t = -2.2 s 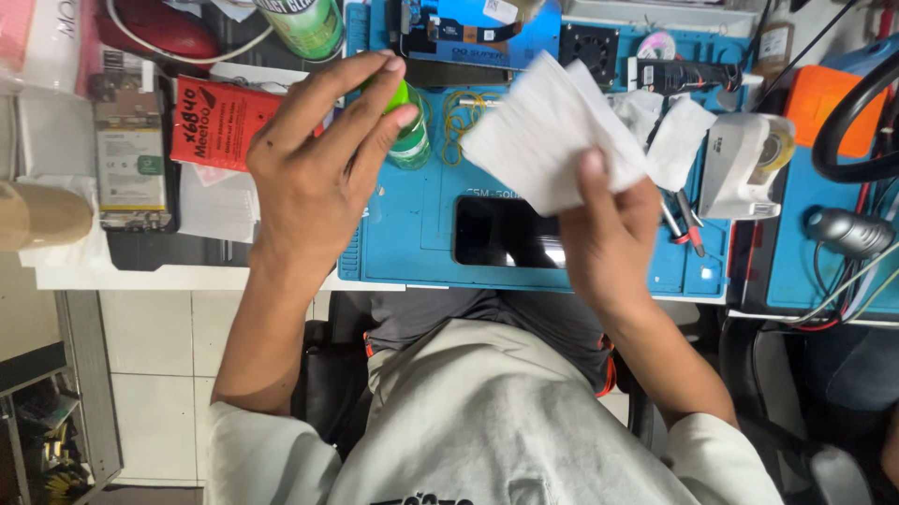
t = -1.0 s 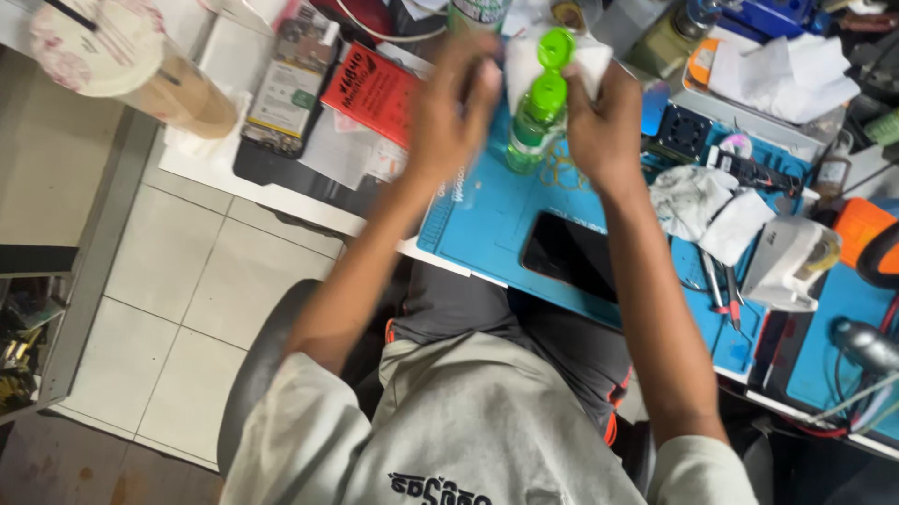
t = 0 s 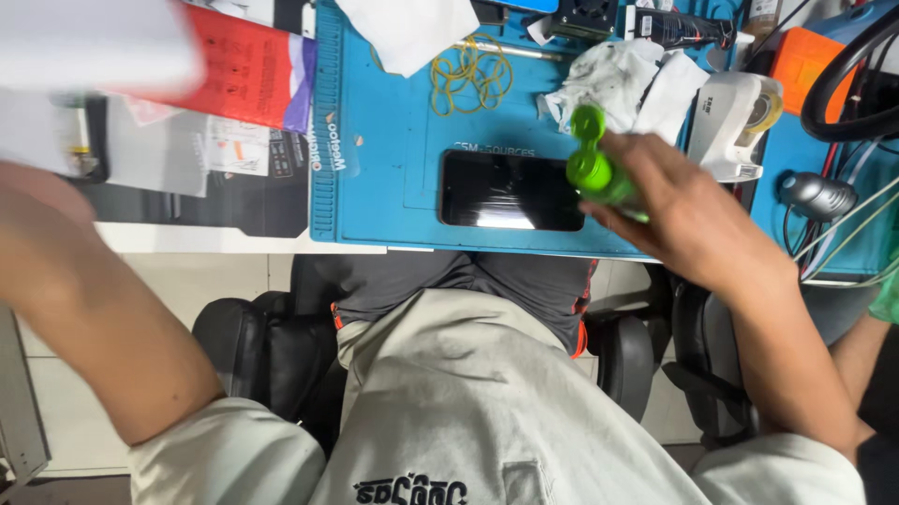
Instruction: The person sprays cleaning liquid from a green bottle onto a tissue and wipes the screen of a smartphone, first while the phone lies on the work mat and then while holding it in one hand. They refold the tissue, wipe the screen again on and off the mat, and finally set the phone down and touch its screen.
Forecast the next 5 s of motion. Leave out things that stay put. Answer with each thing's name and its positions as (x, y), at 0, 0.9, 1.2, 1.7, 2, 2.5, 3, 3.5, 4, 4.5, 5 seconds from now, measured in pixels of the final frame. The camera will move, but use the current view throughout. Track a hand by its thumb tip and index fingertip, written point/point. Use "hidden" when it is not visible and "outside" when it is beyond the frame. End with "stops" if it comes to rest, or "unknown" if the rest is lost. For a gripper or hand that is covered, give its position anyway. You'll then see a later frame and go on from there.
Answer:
small green bottle with flip cap: (610, 182) (568, 206) (564, 205) (604, 163) (415, 78) (380, 58) stops
large white wiping tissue: (91, 56) (282, 135) (283, 137) (236, 129) (164, 138) (366, 236) (451, 238) (503, 194) (509, 201) (502, 168) (496, 190)
left hand: outside (208, 103)/(185, 89) (204, 103)/(182, 88) (143, 114)/(111, 70) (63, 151)/(19, 110) (231, 237)/(272, 205) (403, 170)/(418, 153) (475, 237)/(424, 100) (463, 220)/(456, 209) (428, 216)/(442, 201) (432, 245)/(443, 223)
right hand: (587, 210)/(602, 136) (575, 238)/(565, 166) (570, 239)/(558, 167) (583, 209)/(632, 105) (403, 97)/(441, 9) (370, 93)/outside (522, 236)/(534, 142) (578, 219)/(608, 153) (613, 215)/(625, 203) (580, 199)/(586, 194) (525, 240)/(556, 183)

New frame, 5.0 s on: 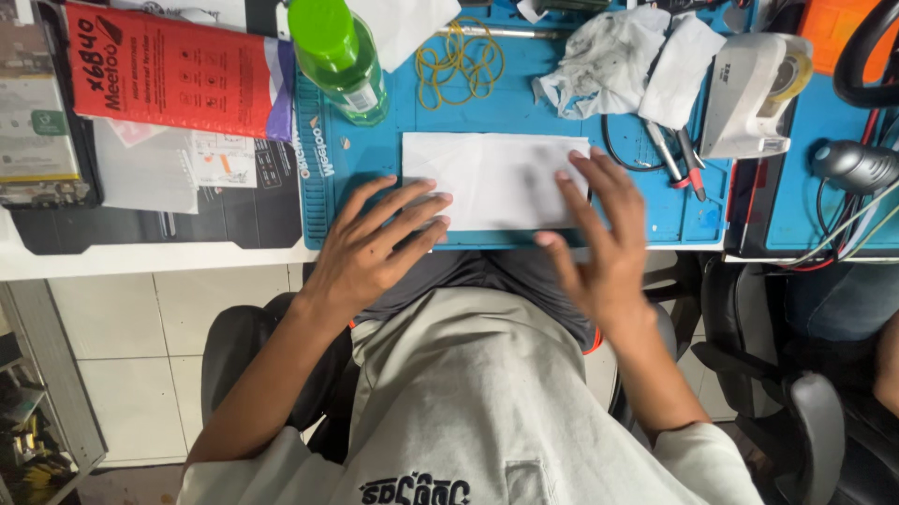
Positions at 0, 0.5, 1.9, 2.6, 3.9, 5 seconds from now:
large white wiping tissue: (494, 181) (435, 195) (472, 195) (474, 210) (553, 198) (520, 230)
left hand: (433, 242)/(441, 219) (356, 208)/(379, 187) (369, 205)/(383, 194) (424, 271)/(409, 213) (376, 213)/(375, 178) (377, 214)/(376, 180)
right hand: (528, 232)/(557, 170) (380, 269)/(451, 176) (483, 274)/(469, 197) (423, 282)/(487, 179) (461, 254)/(545, 169) (462, 295)/(525, 205)

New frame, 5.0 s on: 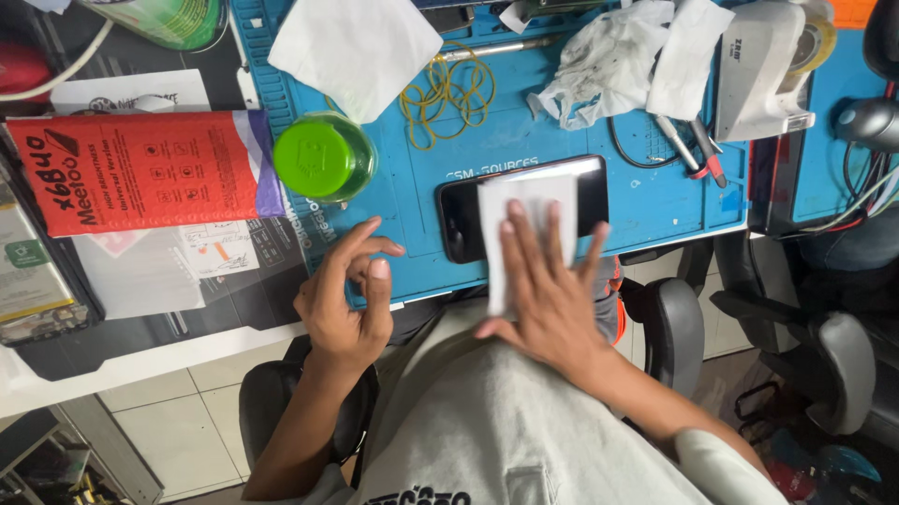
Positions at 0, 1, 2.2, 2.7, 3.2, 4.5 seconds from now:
large white wiping tissue: (530, 236) (597, 203) (456, 225) (450, 219) (450, 221) (601, 190)
left hand: (381, 254)/(373, 220) (384, 255)/(374, 222) (377, 256)/(369, 221) (375, 259)/(367, 224) (372, 260)/(363, 225) (458, 276)/(424, 169)
right hand: (482, 313)/(529, 206) (517, 273)/(572, 168) (410, 323)/(434, 210) (395, 316)/(432, 201) (399, 317)/(436, 204) (566, 234)/(583, 170)

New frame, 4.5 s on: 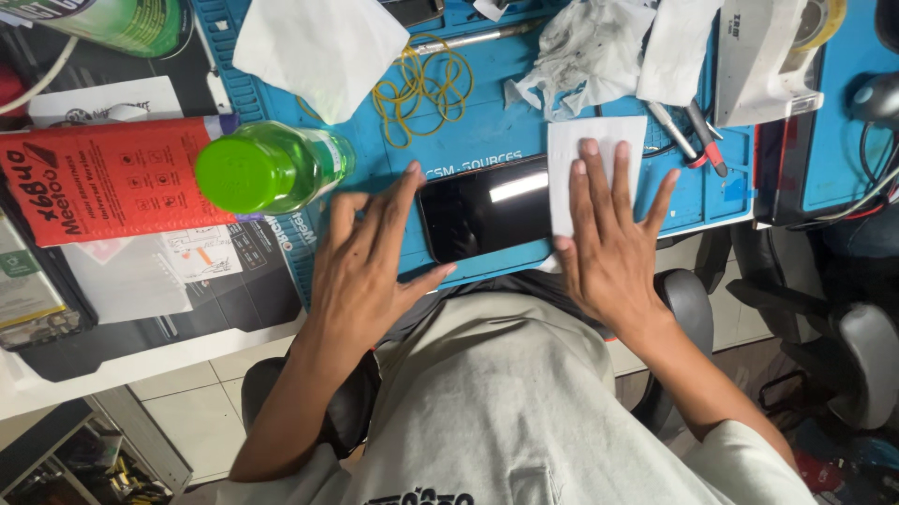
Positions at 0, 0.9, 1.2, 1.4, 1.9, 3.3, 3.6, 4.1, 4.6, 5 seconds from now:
large white wiping tissue: (596, 180) (490, 220) (459, 220) (453, 215) (528, 205) (614, 186) (619, 186) (682, 183) (675, 147) (668, 156)
left hand: (449, 272)/(407, 166) (454, 274)/(408, 157) (403, 280)/(371, 179) (387, 258)/(351, 179) (390, 252)/(352, 186) (464, 276)/(402, 172) (463, 275)/(402, 170) (460, 273)/(400, 168) (457, 269)/(397, 166) (456, 267)/(396, 156)
right hand: (560, 227)/(577, 160) (503, 294)/(492, 223) (429, 284)/(439, 209) (413, 286)/(432, 201) (476, 269)/(510, 182) (566, 243)/(613, 168) (569, 237)/(623, 167) (681, 221)/(702, 146) (668, 180)/(667, 119) (654, 198)/(659, 150)

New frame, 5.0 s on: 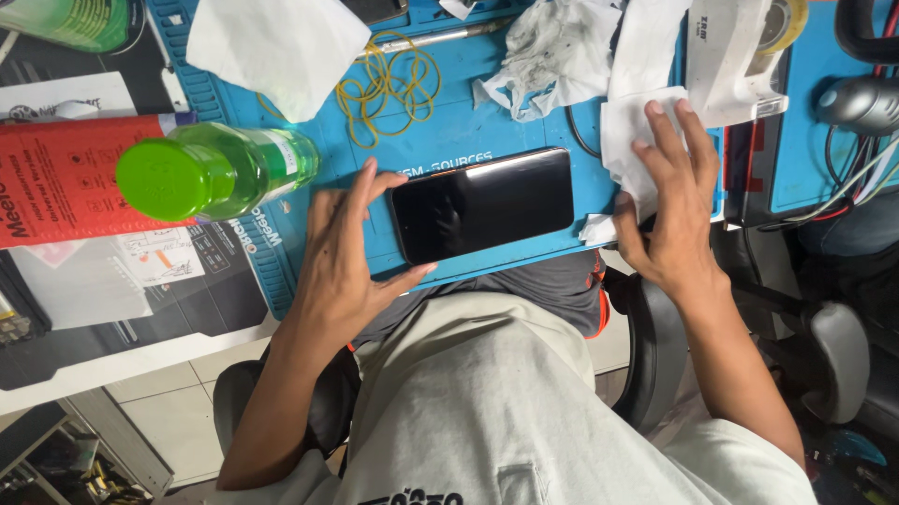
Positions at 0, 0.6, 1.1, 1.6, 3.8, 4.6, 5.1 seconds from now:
large white wiping tissue: (641, 157) (673, 127) (662, 131) stops
red Meetoo packet: (81, 180) (81, 180) (81, 180) (81, 180) (81, 180) (82, 190) (108, 180)
white rectangular film sheet: (80, 283) (80, 283) (80, 283) (80, 283) (80, 283) (45, 228) (22, 191)
left hand: (430, 268)/(365, 156) (418, 254)/(349, 140) (381, 243)/(352, 153) (267, 248)/(245, 229) outside (180, 212)/(3, 141) (119, 172)/outside
right hand: (629, 198)/(633, 151) (692, 159)/(665, 143) (693, 154)/(691, 145) (680, 140)/(678, 134) outside (563, 59)/outside (414, 311)/(406, 273)

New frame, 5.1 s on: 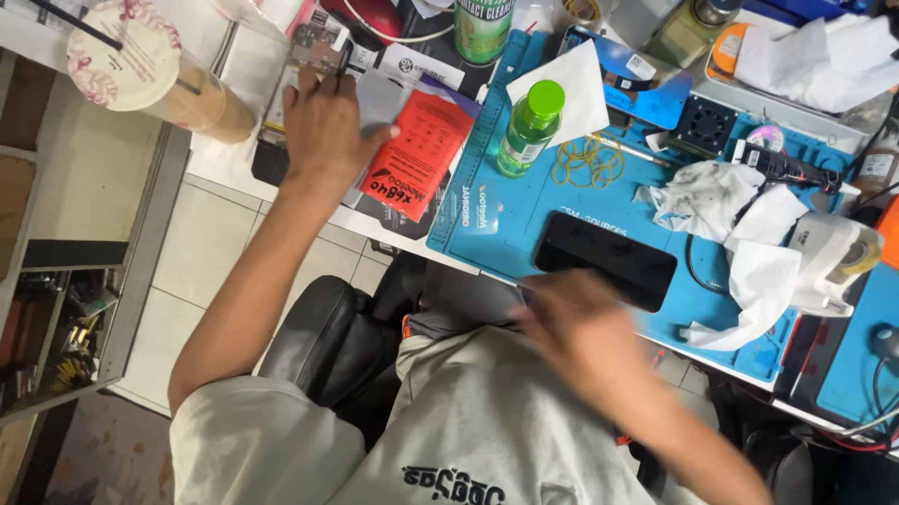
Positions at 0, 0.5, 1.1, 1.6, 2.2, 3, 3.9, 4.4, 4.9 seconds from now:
small green bottle with flip cap: (530, 129) (530, 129) (530, 129) (530, 129) (530, 129) (491, 149) (501, 130) stops
white rectangular film sheet: (377, 104) (378, 79) (363, 73) (301, 94) (427, 294) (487, 357) (474, 357) (491, 275) (443, 243)
left hand: (392, 131)/(346, 88) (398, 95)/(360, 65) (334, 64)/(325, 35) (305, 165)/(284, 127) (416, 361)/(384, 274) (478, 186)/(427, 94) (503, 183)/(466, 76) (481, 324)/(466, 225) (400, 282)/(424, 193)
right hand: (518, 310)/(531, 282) (410, 280)/(438, 221) (390, 237)/(429, 175) (385, 298)/(385, 259) (432, 366)/(498, 283) (486, 417)/(529, 324) (475, 411)/(535, 325) (609, 309)/(648, 288) (661, 291)/(718, 280)

